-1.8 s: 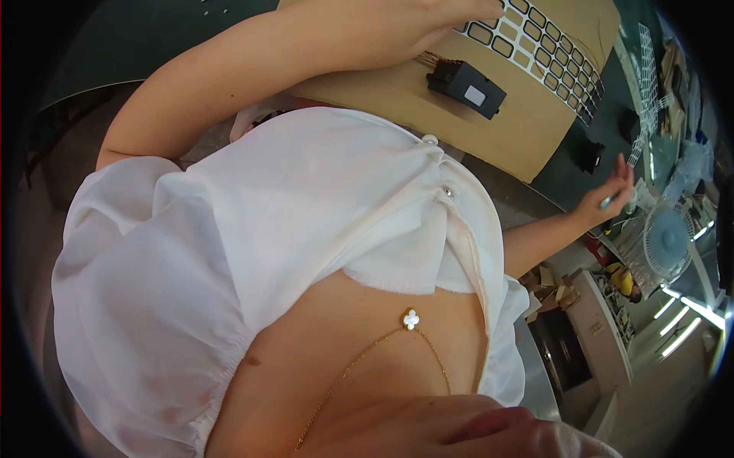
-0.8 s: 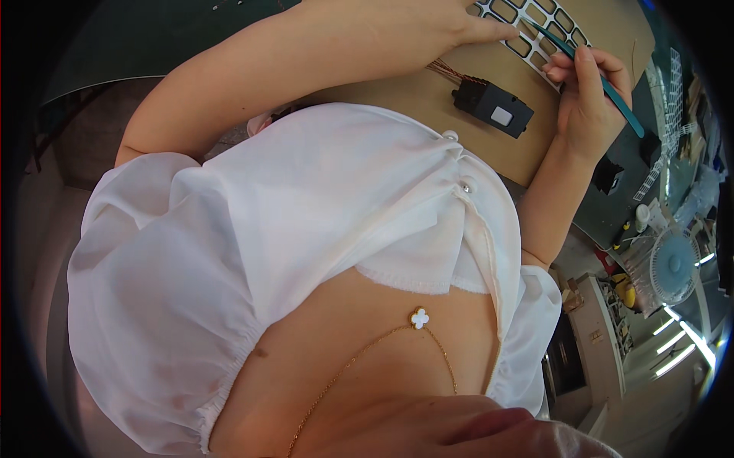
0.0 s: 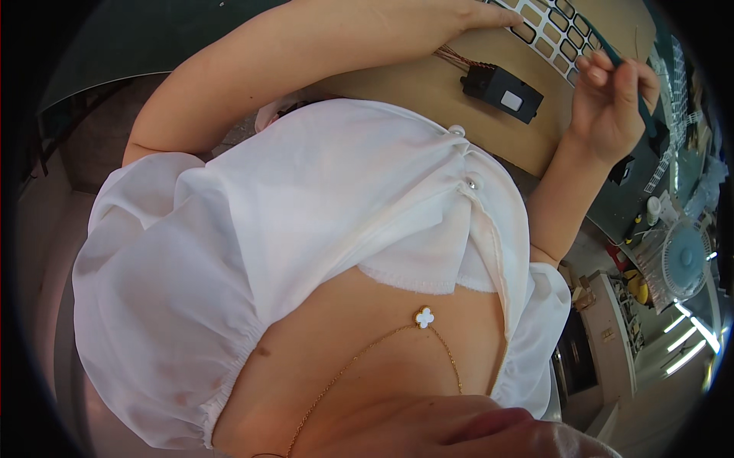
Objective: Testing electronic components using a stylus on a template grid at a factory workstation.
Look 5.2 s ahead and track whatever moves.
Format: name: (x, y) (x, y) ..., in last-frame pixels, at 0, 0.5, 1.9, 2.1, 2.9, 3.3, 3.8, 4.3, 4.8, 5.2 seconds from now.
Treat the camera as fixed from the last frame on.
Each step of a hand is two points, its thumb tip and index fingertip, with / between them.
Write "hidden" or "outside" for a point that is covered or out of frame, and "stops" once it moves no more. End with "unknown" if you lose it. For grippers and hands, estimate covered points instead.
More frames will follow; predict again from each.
teal tweezers: (617, 64) (596, 119) (607, 75) (609, 75) (610, 72) (607, 71) (605, 68) (647, 88) (564, 64) (651, 143)
black wired module with white window: (512, 97) (520, 55) (519, 31) (520, 30) (521, 27) (516, 26) (514, 25) (534, 30) (505, 43) (648, 101)
small black rectangular gasket: hidden (544, 73) (520, 35) (521, 34) (521, 31) (516, 31) (514, 28) (509, 38) (504, 48) hidden
left hand: (486, 45)/(521, 43) (473, 78)/(477, 35) (467, 32)/(457, 5) (466, 49)/(457, 10) (461, 43)/(458, 7) (456, 30)/(460, 0) (463, 35)/(494, 6) (479, 70)/(528, 46) (447, 61)/(456, 22) (407, 47)/(422, 16)
right hand: (632, 80)/(626, 64) (611, 128)/(611, 121) (625, 81)/(613, 65) (626, 82)/(615, 65) (626, 79)/(616, 64) (622, 77)/(613, 63) (620, 73)/(612, 63) (646, 89)/(636, 68) (521, 62)/(540, 23) (637, 114)/(652, 118)

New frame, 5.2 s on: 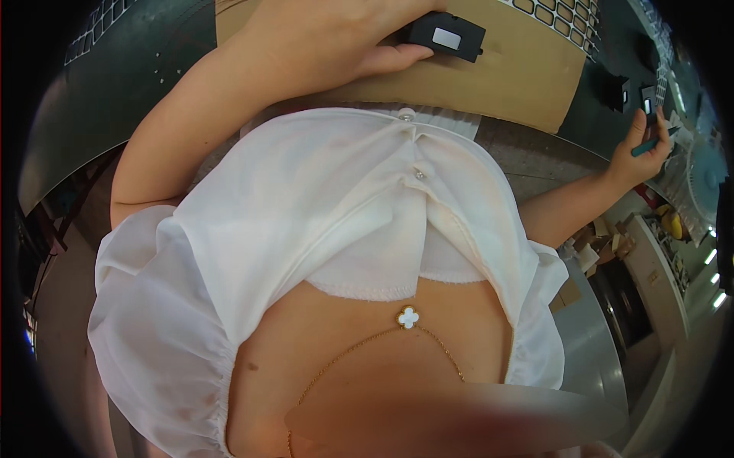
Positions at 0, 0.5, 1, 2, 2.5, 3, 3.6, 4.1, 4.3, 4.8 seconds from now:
teal tweezers: (651, 143) (627, 107) (633, 114) (646, 129) (592, 18) (564, 22) (560, 18) (553, 12) stops
black wired module with white window: (648, 101) (618, 82) (620, 94) stops
black wired module with white window: (448, 35) (428, 22) (441, 12) (456, 17) stops
left hand: (405, 48)/(421, 16) (366, 42)/(379, 6) outside outside outside (405, 9)/outside (427, 12)/(453, 8) (417, 6)/outside (425, 8)/(447, 2) (427, 11)/(452, 6)
right hand: (637, 113)/(652, 118) (611, 86)/(627, 89) (610, 98)/(625, 101) (650, 98)/(653, 97) (655, 58)/outside outside outside outside outside outside

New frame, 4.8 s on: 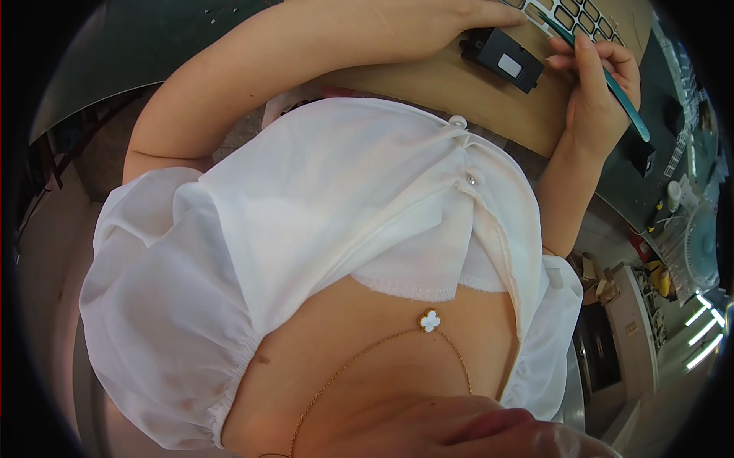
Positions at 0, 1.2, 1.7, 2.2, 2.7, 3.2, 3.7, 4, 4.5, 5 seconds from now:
teal tweezers: (599, 72) (568, 130) (570, 125) (567, 125) (564, 125) (562, 128) (560, 128) (560, 127) (557, 126) (551, 124)
black wired module with white window: (512, 61) (503, 65) (508, 66) (508, 64) (507, 65) (506, 65) (502, 65) (502, 65) (501, 65) (494, 64)
small black rectangular gasket: (537, 14) (517, 71) (513, 70) (510, 70) (508, 69) (505, 69) (502, 68) (503, 67) (500, 67) (494, 66)
left hand: (485, 46)/(508, 45) (474, 88)/(475, 49) (477, 86)/(480, 50) (475, 77)/(476, 44) (477, 81)/(477, 46) (481, 85)/(480, 51) (475, 71)/(473, 39) (480, 72)/(480, 38) (459, 61)/(463, 44) (465, 86)/(484, 55)
right hand: (579, 40)/(590, 41) (571, 135)/(582, 133) (575, 130)/(585, 126) unknown

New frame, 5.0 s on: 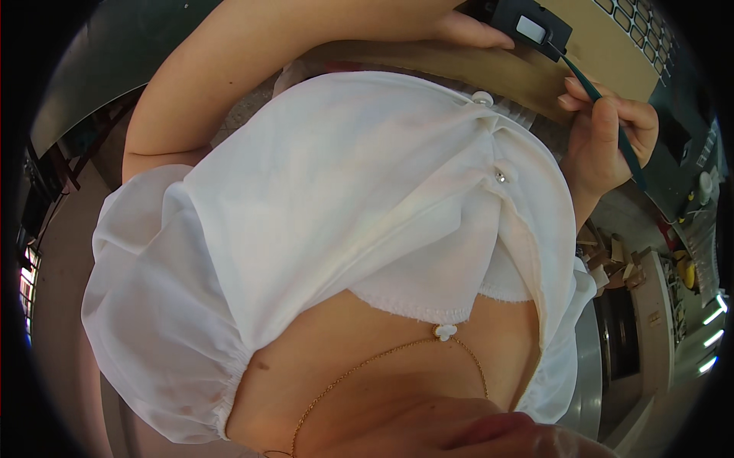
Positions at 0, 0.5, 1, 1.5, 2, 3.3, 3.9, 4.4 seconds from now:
teal tweezers: (599, 101) (601, 103) (660, 129) (571, 57) (682, 183) hidden hidden hidden
black wired module with white window: (533, 25) (540, 30) (541, 22) (523, 22) (694, 153) (697, 137) stops
left hand: (501, 49)/(520, 14) (506, 74)/(543, 40) (505, 50)/(558, 43) (499, 30)/outside (509, 25)/outside outside outside outside
right hand: (598, 100)/(615, 105) (598, 98)/(614, 104) (663, 137)/(669, 124) (528, 45)/(556, 15) (688, 156)/(698, 161) unknown

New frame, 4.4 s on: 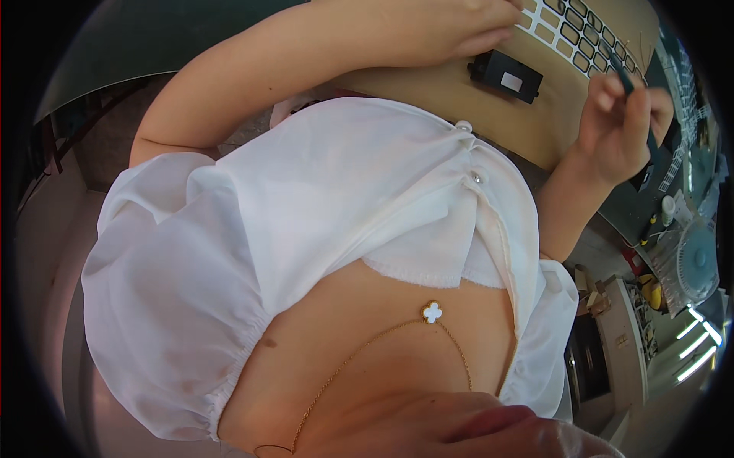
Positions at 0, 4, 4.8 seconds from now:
teal tweezers: (633, 97) (561, 153) (564, 150)
right hand: (647, 105)/(638, 90) (560, 152)/(575, 156) (568, 147)/(581, 157)

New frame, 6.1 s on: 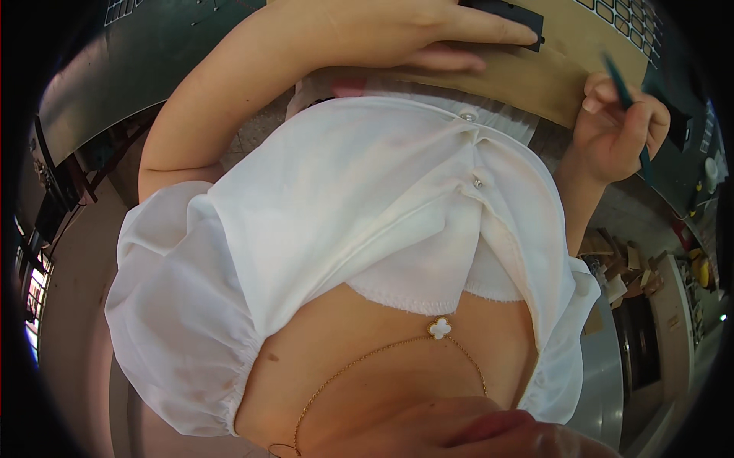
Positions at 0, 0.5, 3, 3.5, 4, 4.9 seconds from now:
teal tweezers: (628, 105) (588, 94) hidden hidden outside outside
black wired module with white window: (510, 24) (510, 25) (699, 146) stops
left hand: (469, 84)/(492, 52) (459, 61)/(468, 25) unknown
right hand: (646, 112)/(630, 101) (544, 48)/(570, 34) unknown

